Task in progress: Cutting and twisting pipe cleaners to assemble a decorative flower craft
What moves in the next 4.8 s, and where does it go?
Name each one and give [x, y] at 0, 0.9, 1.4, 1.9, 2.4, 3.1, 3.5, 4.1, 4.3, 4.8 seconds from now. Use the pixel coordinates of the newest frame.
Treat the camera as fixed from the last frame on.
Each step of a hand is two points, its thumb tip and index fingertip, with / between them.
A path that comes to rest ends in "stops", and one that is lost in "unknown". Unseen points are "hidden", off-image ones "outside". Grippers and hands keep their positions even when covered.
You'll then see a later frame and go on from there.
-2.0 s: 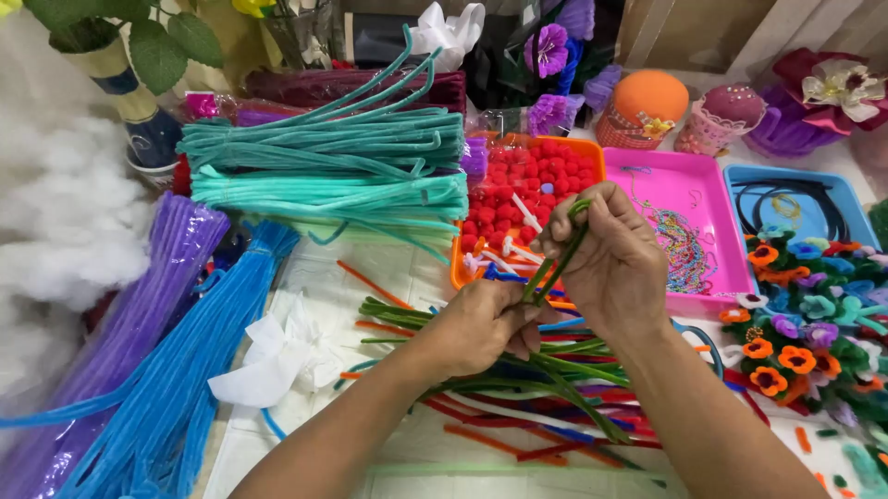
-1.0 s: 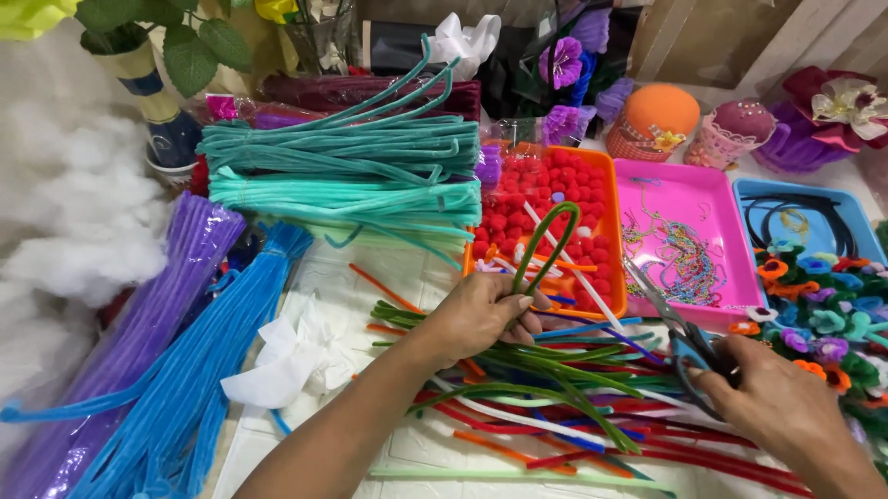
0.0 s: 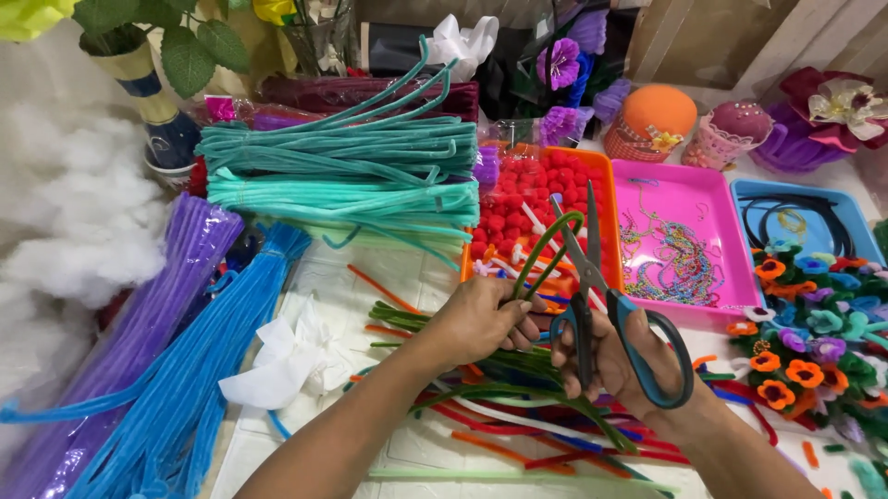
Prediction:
blue and black scissors: [597, 284] [614, 264] [616, 265] [608, 265] [699, 280] [623, 347] [620, 344] [627, 351] [621, 348] [604, 347]
olive green pipe cleaner: [547, 256] [567, 271] [570, 272] [561, 277] [527, 266] [539, 273] [543, 276] [547, 265] [555, 273] [565, 289]
left hand: [527, 302]/[541, 314] [527, 313]/[531, 336] [525, 311]/[546, 328] [523, 311]/[528, 329] [527, 305]/[547, 306] [530, 314]/[551, 322] [532, 312]/[548, 317] [522, 291]/[538, 285] [528, 302]/[547, 294] [542, 317]/[559, 313]
right hand: [641, 313]/[561, 343] [659, 282]/[581, 325] [656, 296]/[587, 335] [652, 286]/[557, 318] [692, 307]/[678, 324] [629, 380]/[643, 384] [628, 376]/[618, 376] [635, 384]/[630, 385] [628, 384]/[625, 383] [605, 386]/[603, 370]

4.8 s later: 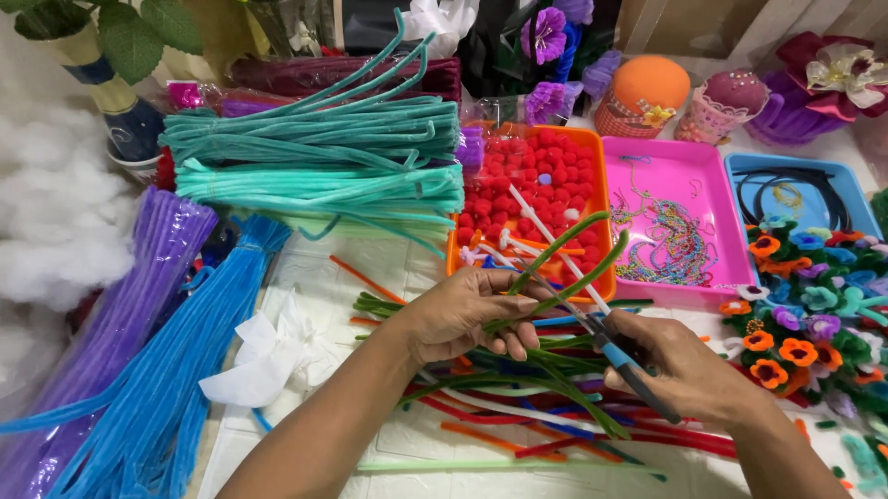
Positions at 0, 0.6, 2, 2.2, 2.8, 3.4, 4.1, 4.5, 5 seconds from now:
blue and black scissors: [597, 333] [600, 327] [583, 325] [581, 321] [584, 311] [591, 307] [638, 283] [598, 311] [589, 328]
olive green pipe cleaner: [555, 274] [543, 263] [564, 273] [561, 273] [555, 276] [537, 277] [540, 234] [544, 244] [566, 277]
left hand: [531, 305]/[550, 300] [520, 281]/[529, 286] [531, 286]/[515, 313] [531, 284]/[525, 297] [534, 286]/[538, 282] [539, 330]/[516, 313] [526, 265]/[531, 268] [525, 273]/[531, 268] [532, 308]/[548, 301]
right hand: [598, 373]/[596, 356] [601, 365]/[618, 357] [580, 352]/[618, 360] [580, 347]/[615, 361] [592, 335]/[586, 354] [626, 335]/[580, 362] [678, 325]/[612, 331] [604, 345]/[590, 345] [593, 361]/[587, 348]

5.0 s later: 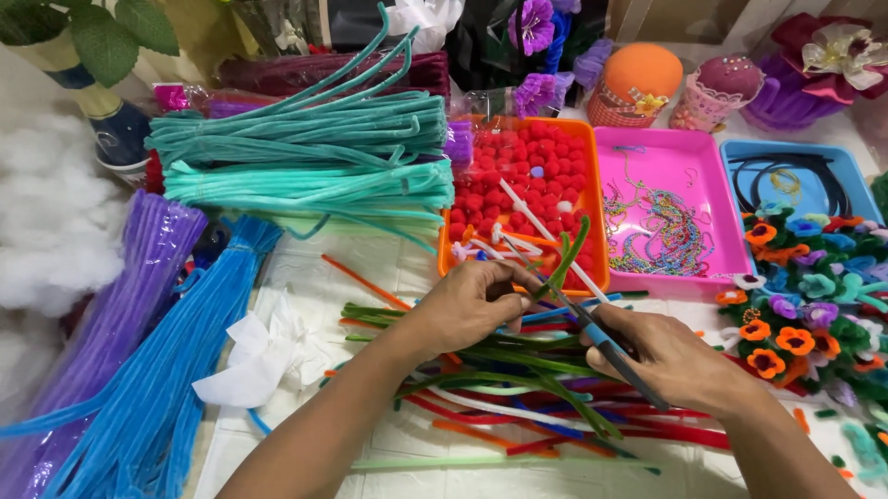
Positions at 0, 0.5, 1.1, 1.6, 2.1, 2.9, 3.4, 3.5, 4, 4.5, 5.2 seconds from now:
blue and black scissors: [583, 322] [585, 322] [581, 313] [580, 315] [581, 308] [596, 295] [602, 299] [609, 297] [640, 299] [635, 245] [589, 197]
olive green pipe cleaner: [558, 270] [557, 272] [553, 270] [548, 270] [529, 261] [548, 263] stops
olive green pipe cleaner: hidden hidden hidden hidden hidden hidden hidden hidden [512, 320] [512, 286] [591, 318]
left hand: [524, 302]/[540, 295] [525, 293]/[541, 296] [522, 284]/[537, 288] [524, 285]/[536, 288] [505, 277]/[513, 273] [515, 291]/[519, 285] [467, 331]/[467, 338] [467, 327]/[457, 332] [452, 308]/[461, 308] [479, 280]/[486, 279] [523, 255]/[529, 209]
right hand: [586, 355]/[582, 341] [583, 349]/[620, 357] [577, 342]/[616, 350] [578, 339]/[610, 354] [605, 337]/[575, 355] [639, 335]/[583, 349] [654, 343]/[586, 352] [660, 342]/[588, 348] [695, 363]/[606, 332] [618, 341]/[576, 277] [574, 244]/[550, 260]

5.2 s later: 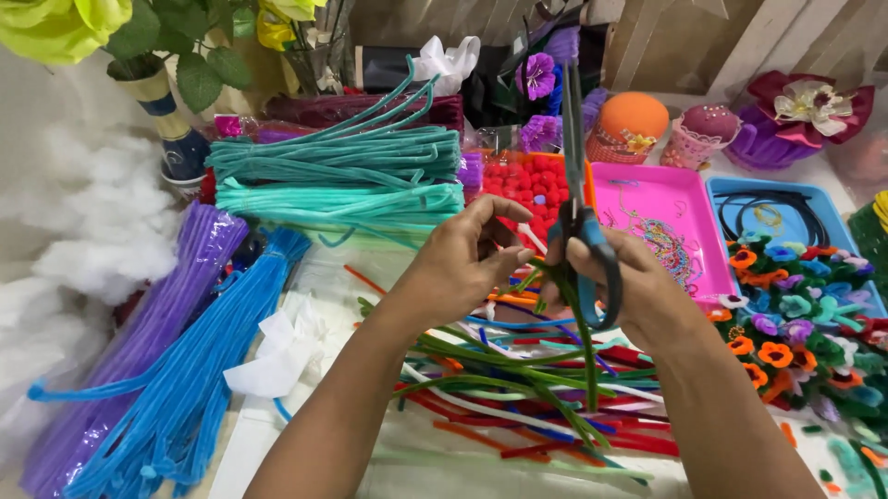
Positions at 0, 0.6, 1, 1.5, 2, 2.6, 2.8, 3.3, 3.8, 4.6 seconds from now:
blue and black scissors: [576, 208] [624, 188] [694, 185] [673, 219] [664, 228] [646, 223] [649, 192] [555, 279] [559, 237] [587, 221]
olive green pipe cleaner: [579, 312] [576, 236] [582, 211] [564, 224] [557, 228] [561, 250] [547, 232] [518, 210] [528, 223] [550, 242]
left hand: [522, 257]/[527, 219] [523, 263]/[535, 286] [561, 269]/[587, 279] [559, 273]/[584, 292] [573, 303]/[592, 285] [563, 301]/[570, 316] [540, 279]/[548, 296] [515, 257]/[532, 273] [522, 259]/[525, 282] [521, 284]/[525, 297]
right hand: [563, 246]/[545, 262] [603, 225]/[573, 216] [654, 211]/[625, 209] [627, 245]/[611, 224] [614, 253]/[604, 230] [601, 243]/[593, 222] [592, 215]/[611, 191] [578, 309]/[536, 342] [582, 258]/[531, 297] [626, 242]/[559, 288]

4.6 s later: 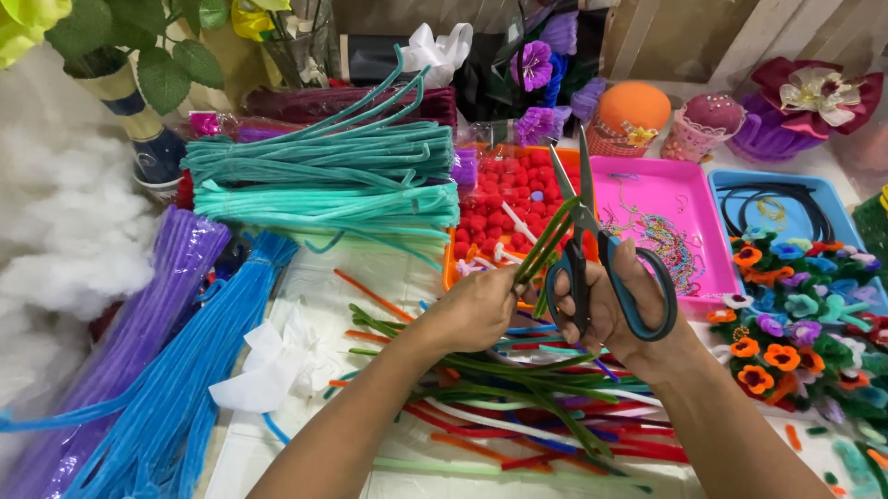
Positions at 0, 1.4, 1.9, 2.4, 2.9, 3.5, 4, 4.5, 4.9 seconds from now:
blue and black scissors: [586, 222] [629, 205] [643, 261] [583, 280] [572, 290] [575, 290] [568, 287] [574, 300] [576, 305]
olive green pipe cleaner: [547, 243] [519, 221] [505, 220] [529, 236] [545, 254] [548, 253] [536, 256] [544, 265] [542, 267]
left hand: [517, 288]/[522, 300] [503, 261]/[519, 273] [495, 237]/[503, 256] [516, 257]/[523, 269] [532, 271]/[537, 287] [528, 270]/[537, 284] [521, 271]/[535, 283] [527, 280]/[537, 295] [527, 284]/[530, 302]
right hand: [628, 245]/[557, 291] [654, 236]/[594, 267] [639, 288]/[647, 288] [585, 317]/[606, 309] [570, 325]/[595, 314] [572, 326]/[603, 317] [560, 321]/[606, 320] [568, 333]/[619, 334] [572, 332]/[614, 342]

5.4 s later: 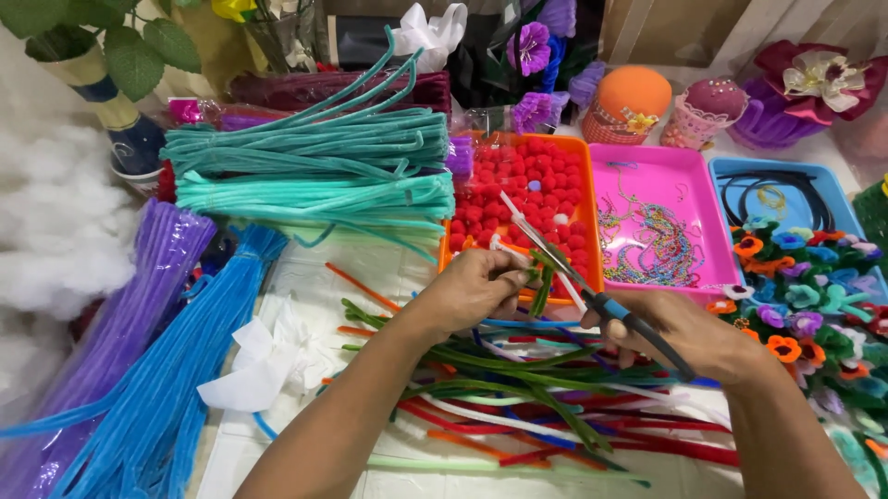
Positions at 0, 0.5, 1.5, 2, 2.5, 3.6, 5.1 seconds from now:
blue and black scissors: [594, 298] [601, 225] [569, 210] stops
olive green pipe cleaner: [527, 274] [513, 260] [503, 243] [497, 246] [464, 264] [484, 231] [511, 234]
left hand: [524, 275]/[532, 283] [515, 269]/[527, 269] [511, 257]/[520, 245] [505, 254]/[514, 241] [473, 265]/[477, 246] [496, 240]/[496, 217] [529, 243]/[528, 222]
right hand: [605, 325]/[585, 333] [584, 236]/[651, 268] [563, 277]/[589, 277] [547, 287]/[553, 286] [539, 237]/[548, 233] [545, 226]/[548, 221] [545, 242]/[538, 236]

